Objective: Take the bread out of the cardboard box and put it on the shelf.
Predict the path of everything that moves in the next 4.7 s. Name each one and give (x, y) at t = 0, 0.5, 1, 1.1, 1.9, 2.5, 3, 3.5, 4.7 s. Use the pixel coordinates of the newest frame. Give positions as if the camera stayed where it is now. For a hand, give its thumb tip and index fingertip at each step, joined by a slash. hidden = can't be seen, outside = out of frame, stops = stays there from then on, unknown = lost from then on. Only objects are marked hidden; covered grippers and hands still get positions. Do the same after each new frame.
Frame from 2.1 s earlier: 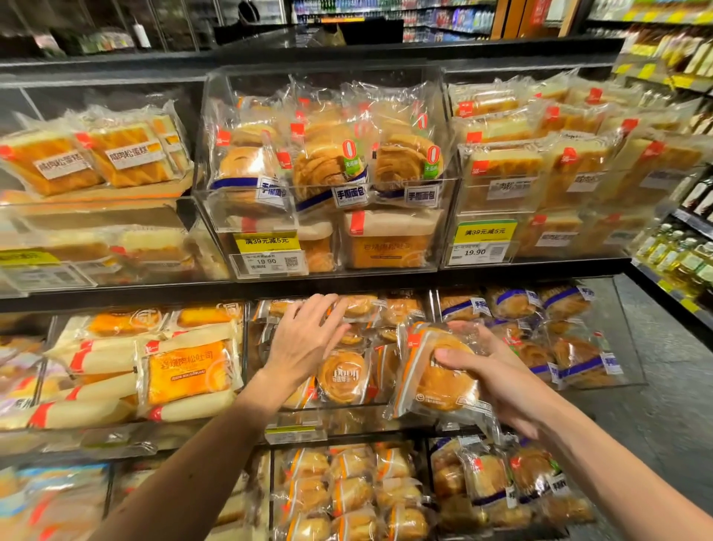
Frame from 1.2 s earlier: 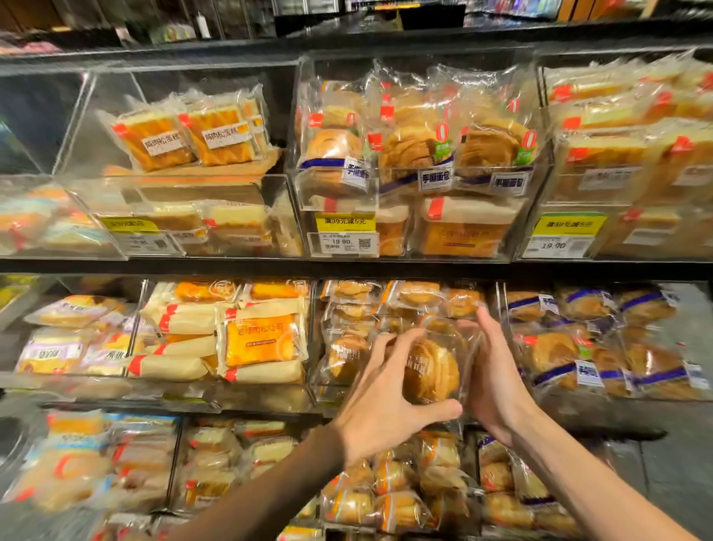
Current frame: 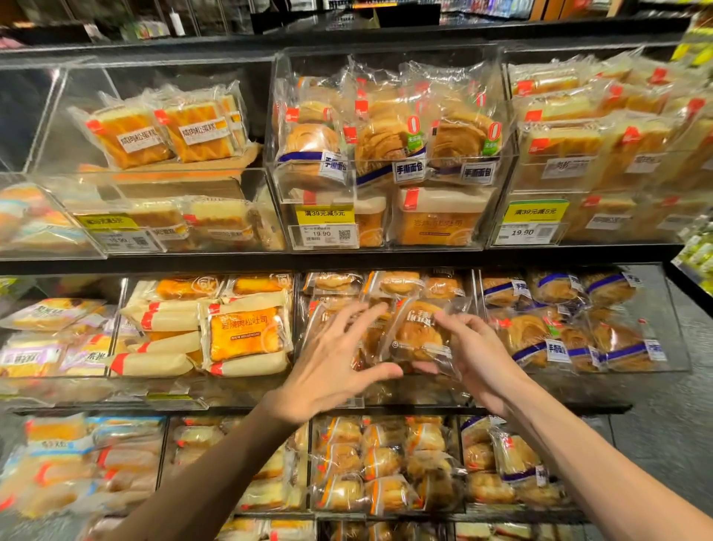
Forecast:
round bun packet with orange stripe: (420, 332) (395, 319) (390, 331) (389, 328) hidden hidden hidden hidden hidden
left hand: (400, 363)/(383, 300) (391, 350)/(386, 316) (392, 363)/(384, 321) (393, 349)/(384, 310) outside unknown
right hand: (433, 314)/(436, 320) (410, 323)/(424, 310) (407, 336)/(420, 323) (409, 334)/(422, 319) outside unknown

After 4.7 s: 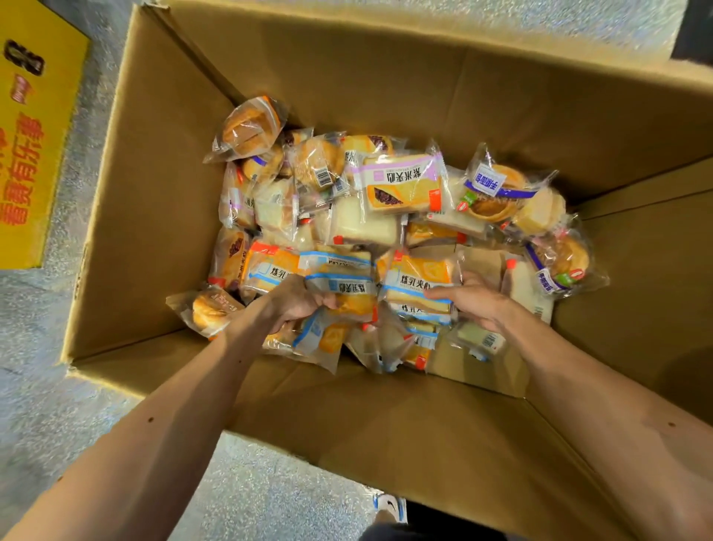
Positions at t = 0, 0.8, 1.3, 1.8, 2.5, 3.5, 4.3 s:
blue-label toast packet: (338, 281) (334, 253) hidden hidden hidden hidden hidden
blue-label toast packet: (317, 337) (280, 327) hidden hidden hidden hidden hidden
blue-label toast packet: (418, 283) (450, 330) hidden hidden hidden hidden hidden
blue-label toast packet: (418, 312) (418, 365) hidden hidden hidden hidden hidden
left hand: (336, 306)/(330, 310) (297, 298)/(316, 283) unknown
right hand: (415, 293)/(435, 281) (426, 349)/(444, 313) unknown

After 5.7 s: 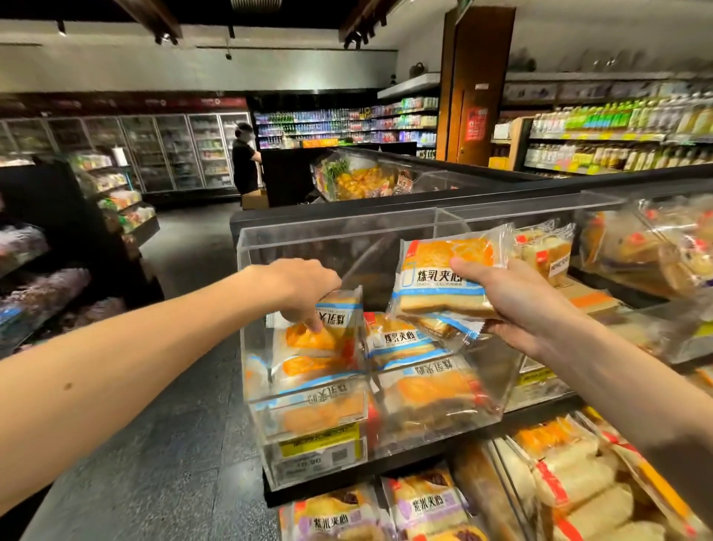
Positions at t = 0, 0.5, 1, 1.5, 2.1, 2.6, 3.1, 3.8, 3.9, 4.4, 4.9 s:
blue-label toast packet: (317, 337) (315, 357) (309, 346) (309, 346) (309, 346) (309, 346) hidden hidden hidden hidden hidden
blue-label toast packet: (446, 276) (431, 277) (409, 292) (327, 355) (318, 383) stops
blue-label toast packet: (451, 325) (440, 327) (428, 337) (423, 309) (417, 311) (370, 297) (324, 333) (333, 387) (333, 387) hidden hidden
left hand: (323, 333)/(325, 300) (322, 346)/(321, 329) (413, 314)/(404, 252) (338, 371)/(331, 345) (383, 334)/(376, 272) (345, 331)/(358, 274) (305, 358)/(314, 319) outside/(214, 531) outside unknown
right hand: (444, 260)/(443, 266) (433, 260)/(434, 265) (401, 281)/(397, 288) (427, 283)/(419, 282) (420, 285)/(414, 273) (378, 275)/(379, 282) (336, 328)/(330, 329) outside/(295, 522) outside unknown

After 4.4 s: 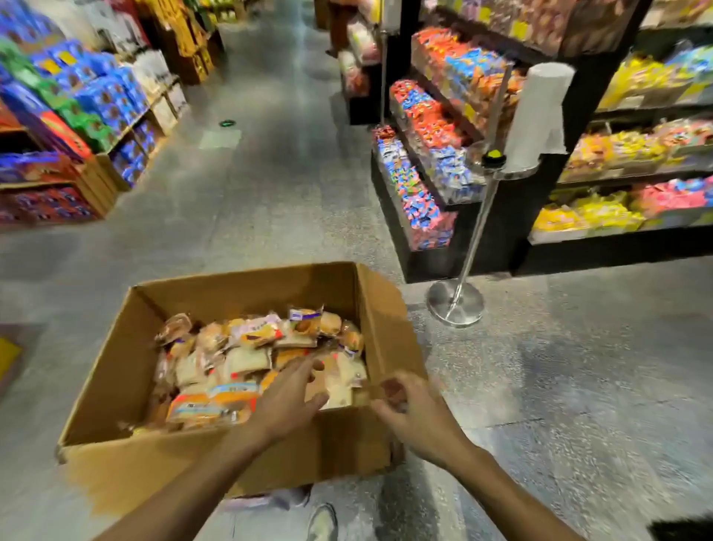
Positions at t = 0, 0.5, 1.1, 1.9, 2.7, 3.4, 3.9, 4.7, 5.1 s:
purple-label toast packet: (258, 331) (258, 331) (253, 334) (280, 349) (309, 373) (362, 326) hidden hidden hidden
purple-label toast packet: (247, 360) (247, 360) (253, 361) (238, 389) (246, 364) (309, 267) hidden hidden hidden
blue-label toast packet: hidden hidden hidden hidden (233, 384) (282, 298) outside hidden hidden
purple-label toast packet: hidden hidden hidden hidden (311, 348) (380, 288) hidden hidden hidden
left hand: (328, 395)/(324, 361) (237, 369)/(228, 367) (251, 357)/(236, 373) (233, 386)/(228, 392) (244, 368)/(230, 369) (291, 269)/(297, 272) outside unknown
right hand: (373, 402)/(376, 389) (277, 357)/(283, 351) (256, 321)/(268, 332) (287, 340)/(296, 344) (308, 365)/(320, 356) (376, 308)/(377, 308) unknown

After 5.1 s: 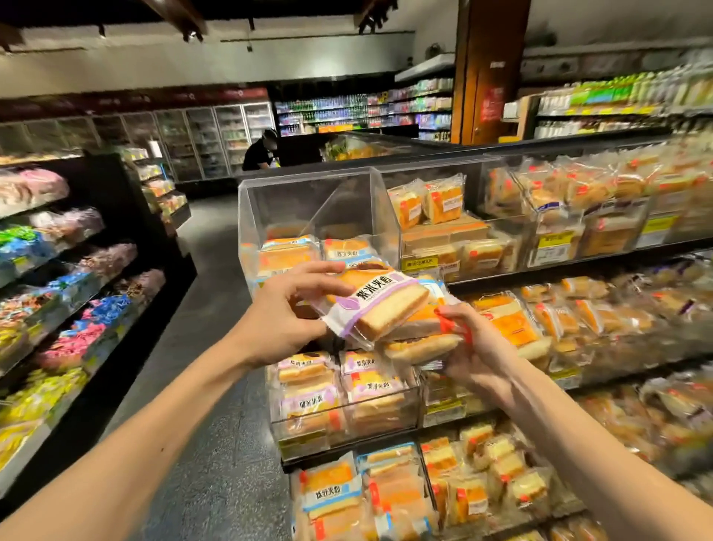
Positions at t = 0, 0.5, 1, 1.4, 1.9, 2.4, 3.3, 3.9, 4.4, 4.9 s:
purple-label toast packet: (421, 348) (420, 268) (419, 321) (412, 353) (404, 374) (408, 379) (350, 295) (415, 236) (399, 254) (392, 289)
purple-label toast packet: (373, 305) (373, 243) (347, 327) (349, 341) (370, 351) (352, 336) stops
blue-label toast packet: (429, 303) (424, 226) (405, 288) (401, 321) (394, 344) (392, 345) (328, 264) (337, 202) (354, 263) (353, 264)
purple-label toast packet: hidden hidden hidden hidden hidden hidden hidden (437, 203) (422, 217) (410, 243)
left hand: (344, 322)/(354, 291) (364, 252)/(345, 235) (339, 341)/(338, 323) (344, 354)/(343, 343) (363, 352)/(366, 334) (338, 343)/(360, 338) (346, 279)/(331, 260) (353, 208)/(336, 197) (363, 264)/(361, 249) (378, 248)/(377, 237)
right hand: (434, 311)/(420, 314) (429, 232)/(422, 233) (424, 296)/(423, 295) (418, 324)/(431, 335) (410, 345)/(419, 346) (409, 344)/(422, 341) (363, 255)/(358, 260) (436, 212)/(422, 219) (417, 229)/(410, 236) (403, 259)/(402, 266)

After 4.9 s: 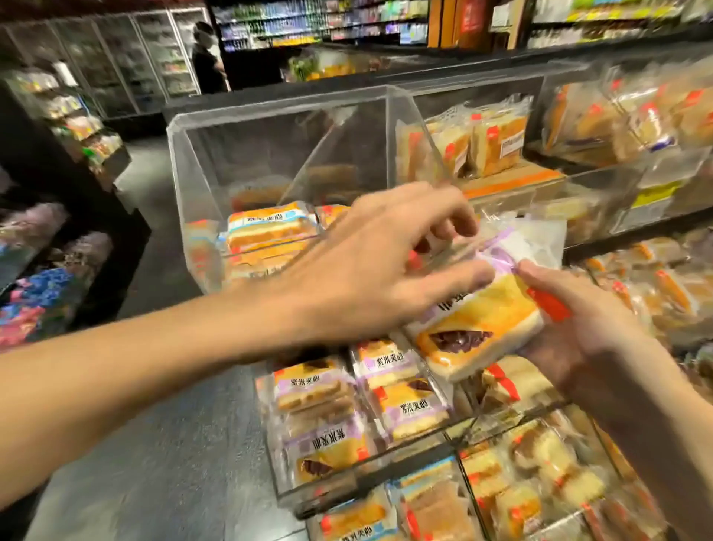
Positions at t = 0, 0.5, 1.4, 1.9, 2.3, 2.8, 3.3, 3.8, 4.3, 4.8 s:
purple-label toast packet: (479, 318) (405, 425) (413, 409) (413, 409) (413, 409) (413, 409) hidden hidden hidden hidden
purple-label toast packet: (533, 242) (465, 398) (402, 374) (330, 406) (315, 377) (314, 379) (312, 464) hidden hidden hidden
left hand: (494, 269)/(472, 234) (421, 474)/(413, 377) (336, 367)/(347, 385) (338, 416)/(312, 386) (316, 403)/(304, 376) (306, 403)/(305, 375) outside unknown
right hand: (516, 271)/(481, 267) (444, 398)/(435, 384) (416, 402)/(406, 373) (353, 428)/(368, 375) (331, 389)/(336, 372) (333, 387)/(334, 364) outside unknown

